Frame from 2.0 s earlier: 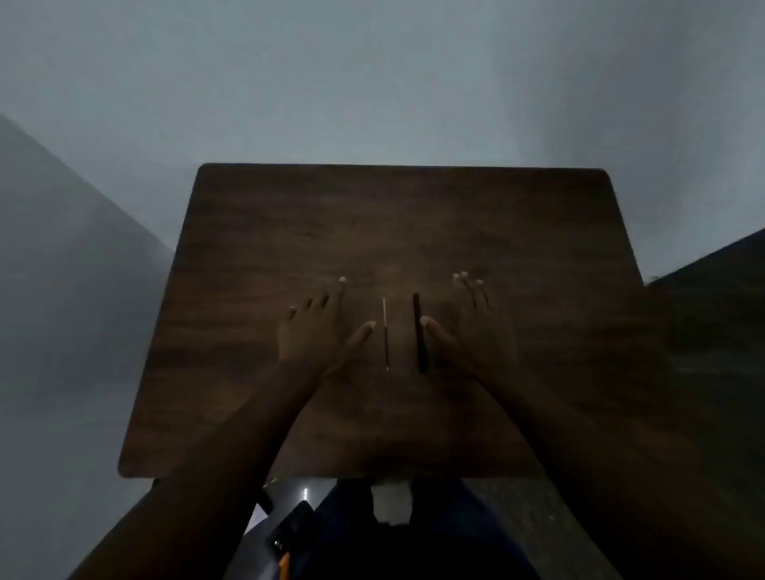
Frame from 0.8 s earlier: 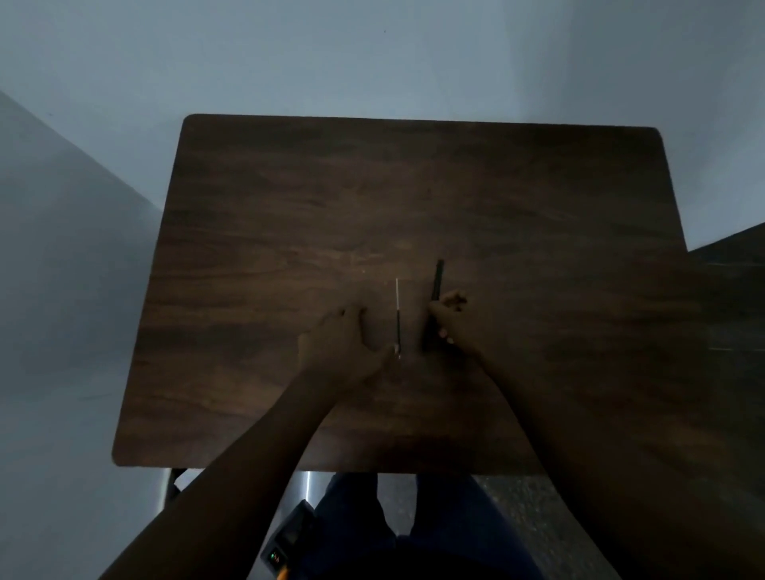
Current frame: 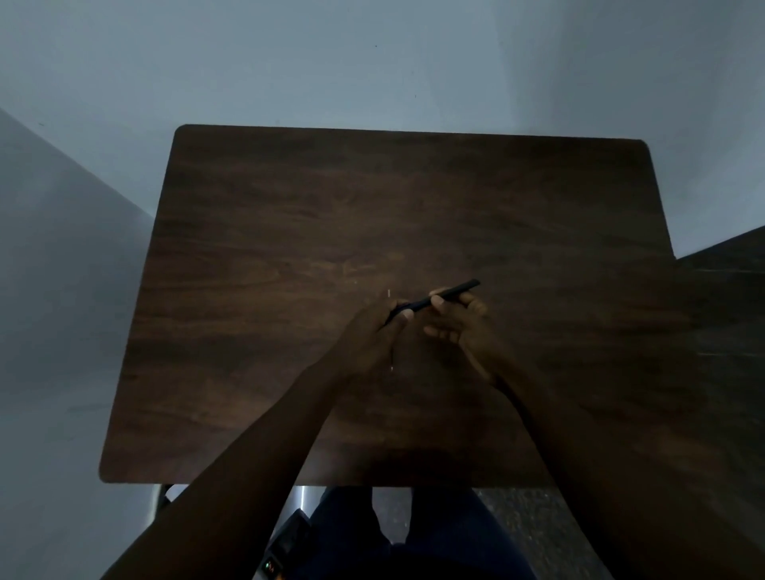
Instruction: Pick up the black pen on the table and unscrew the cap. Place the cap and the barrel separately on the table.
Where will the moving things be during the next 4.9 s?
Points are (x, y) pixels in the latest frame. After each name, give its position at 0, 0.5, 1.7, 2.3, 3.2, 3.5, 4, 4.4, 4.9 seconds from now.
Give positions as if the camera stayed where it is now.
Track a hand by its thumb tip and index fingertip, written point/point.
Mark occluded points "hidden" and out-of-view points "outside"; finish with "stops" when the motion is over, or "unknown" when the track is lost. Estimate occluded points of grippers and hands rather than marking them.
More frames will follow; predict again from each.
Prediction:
black pen barrel: (453, 292) (451, 293) (456, 286) (485, 258) (448, 271) (438, 280) (449, 300) (454, 310) (417, 303)
black pen cap: (400, 310) (399, 310) (397, 302) (374, 316) (386, 306) (378, 309) (412, 340) (421, 337) (413, 336)
black and blue pen tip section: hidden hidden hidden (440, 283) (454, 321) (459, 328) (460, 347) (459, 356) (448, 333)
left hand: (409, 308)/(421, 312) (406, 309)/(419, 314) (400, 303)/(415, 304) (379, 316)/(394, 310) (391, 313)/(395, 302) (381, 312)/(380, 307) (421, 336)/(408, 332) (433, 336)/(413, 336) (418, 292)/(420, 297)
right hand: (434, 299)/(430, 294) (432, 300)/(430, 294) (440, 283)/(436, 287) (464, 259)/(462, 266) (447, 285)/(444, 279) (442, 294)/(444, 291) (445, 312)/(455, 310) (447, 322)/(459, 320) (437, 309)/(432, 309)

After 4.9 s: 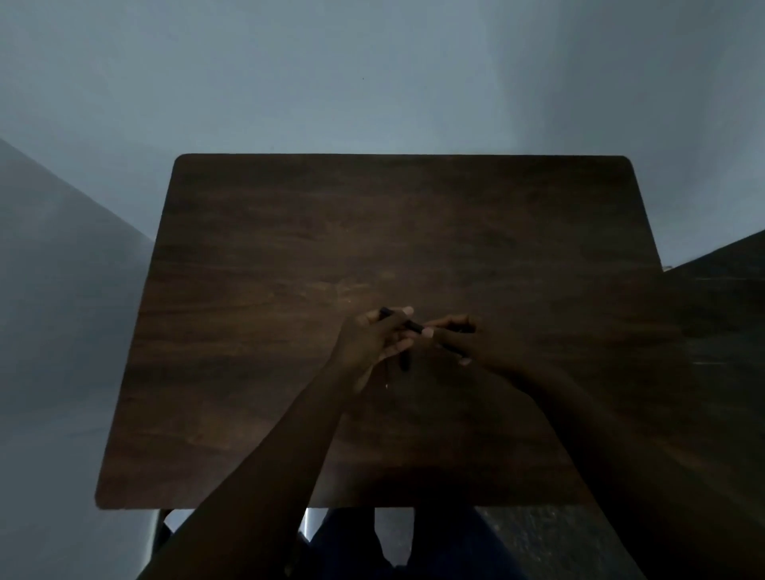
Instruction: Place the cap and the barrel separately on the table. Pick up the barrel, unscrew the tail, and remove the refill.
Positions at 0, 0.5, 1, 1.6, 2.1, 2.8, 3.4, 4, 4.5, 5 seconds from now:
black pen barrel: (406, 322) (375, 321) (374, 309) (369, 312) (370, 317) (371, 313) (369, 313) (368, 311) (373, 311) (361, 310)
black and blue pen tip section: (440, 350) (425, 323) (422, 316) (420, 320) (422, 325) (425, 321) (424, 321) (419, 317) (433, 319) (449, 319)
left hand: (408, 311)/(410, 315) (366, 316)/(368, 310) (383, 312)/(383, 303) (378, 307)/(378, 312) (381, 312)/(382, 316) (380, 313)/(381, 316) (380, 310)/(382, 312) (379, 308)/(379, 311) (384, 308)/(386, 312) (371, 309)/(373, 310)
right hand: (427, 327)/(422, 327) (432, 318)/(427, 318) (428, 315)/(423, 313) (431, 310)/(432, 305) (431, 335)/(427, 322) (427, 335)/(427, 310) (426, 331)/(429, 305) (422, 321)/(425, 304) (431, 322)/(433, 300) (445, 330)/(445, 316)

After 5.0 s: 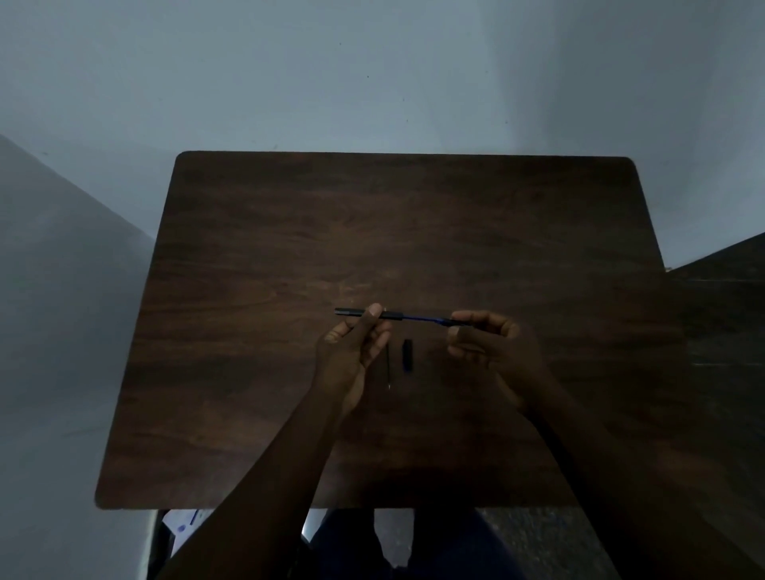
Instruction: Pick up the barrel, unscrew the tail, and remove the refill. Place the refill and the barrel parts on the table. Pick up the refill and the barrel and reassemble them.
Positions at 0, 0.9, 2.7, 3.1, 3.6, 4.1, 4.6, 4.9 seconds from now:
black pen barrel: (368, 313) (384, 325) (386, 293) (354, 304) (353, 315) stops
black and blue pen tip section: (457, 323) (463, 342) (466, 359) stops
blue ink refill: (422, 318) (428, 359) (470, 370) (387, 342) (352, 349) stops
dark refill with pale orange end: (388, 356) (388, 356) (388, 356) (388, 356) (388, 356) (381, 344) stops
left hand: (378, 312)/(380, 313) (393, 322)/(398, 329) (397, 295)/(385, 292) (364, 304)/(350, 301) (362, 316)/(350, 309) (357, 318)/(344, 315) stops
right hand: (453, 334)/(453, 319) (465, 344)/(466, 340) (441, 411)/(444, 414) (367, 382)/(378, 381) (385, 348)/(398, 351) (385, 333)/(404, 318) (385, 331)/(394, 324) (394, 316)/(400, 316)

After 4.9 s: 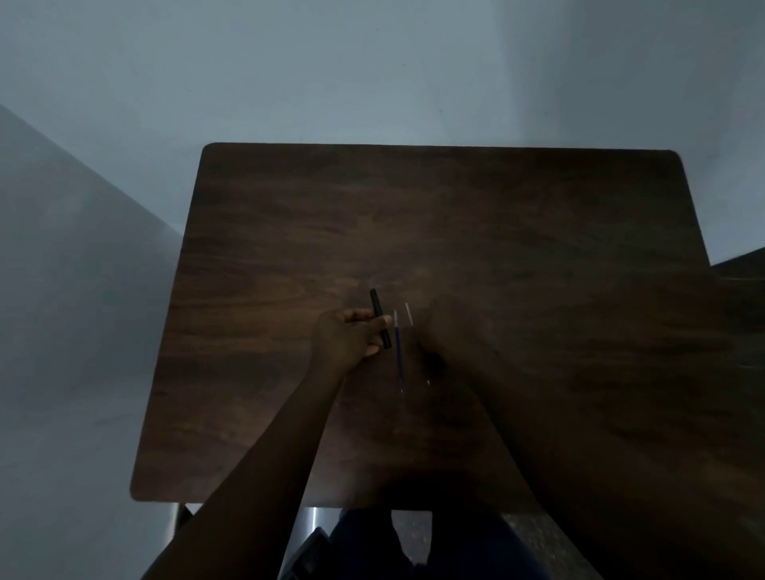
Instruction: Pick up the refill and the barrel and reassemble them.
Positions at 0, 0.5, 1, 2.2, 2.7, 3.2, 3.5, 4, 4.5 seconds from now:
black pen barrel: (380, 318) (390, 311) (407, 312) (414, 312) (409, 313) (414, 312) (408, 307) (405, 311) (401, 311)
black and blue pen tip section: (500, 363) (500, 363) (500, 363) (500, 363) (500, 363) (500, 363) (500, 363) (496, 357) (500, 306)
dark refill with pale orange end: (417, 342) (476, 324) (490, 317) (463, 318) (451, 315) (454, 313) (451, 310) (450, 312) (446, 312)
left hand: (390, 317)/(377, 315) (397, 310)/(398, 311) (416, 312)/(417, 313) (426, 313)/(426, 312) (421, 312)/(421, 311) (425, 314)/(425, 309) (419, 310)/(418, 306) (417, 312)/(417, 309) (412, 313)/(412, 310)
right hand: (425, 317)/(431, 317) (473, 323)/(468, 323) (489, 316)/(483, 315) (489, 326)/(489, 320) (467, 318)/(466, 317) (465, 314)/(464, 317) (509, 318)/(516, 309) (491, 363)/(498, 360) (502, 314)/(490, 300)

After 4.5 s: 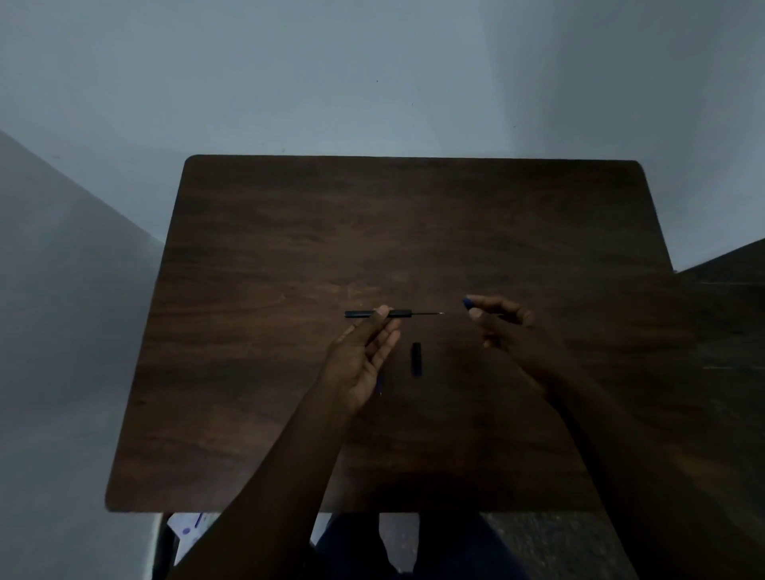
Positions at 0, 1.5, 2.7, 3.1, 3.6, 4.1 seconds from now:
black pen barrel: (378, 313) (383, 313) (397, 316) stops
black and blue pen tip section: (472, 306) (458, 316) (446, 319) stops
left hand: (388, 314)/(389, 312) (392, 314)/(394, 311) (407, 317)/(406, 310) stops
right hand: (474, 314)/(464, 301) (462, 320)/(457, 310) (445, 317)/(445, 320) (447, 308)/(447, 324) (449, 312)/(453, 334) (445, 318)/(448, 323)

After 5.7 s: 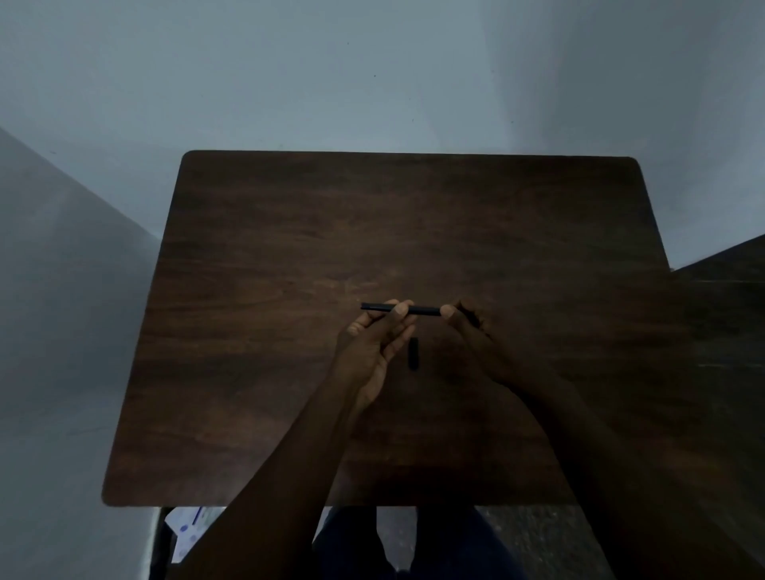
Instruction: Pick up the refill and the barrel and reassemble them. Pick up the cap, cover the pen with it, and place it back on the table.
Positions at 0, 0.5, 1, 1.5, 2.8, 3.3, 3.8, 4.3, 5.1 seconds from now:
black pen barrel: (394, 309) (396, 307) (399, 310) (362, 308) (372, 303) (374, 303) (380, 305) (385, 305) (397, 308)
black pen cap: (414, 353) (414, 353) (414, 353) (414, 353) (476, 293) (478, 297) (469, 303) (468, 303) (463, 310)
black and blue pen tip section: (442, 312) (445, 313) (447, 314) (413, 307) (421, 300) (425, 302) (432, 305) (437, 305) hidden
left hand: (403, 310)/(401, 301) (404, 309)/(403, 299) (408, 313)/(406, 303) (369, 309)/(368, 301) (378, 305)/(380, 297) (382, 305)/(382, 298) (389, 307)/(388, 298) (394, 308)/(394, 298) (409, 310)/(407, 301)

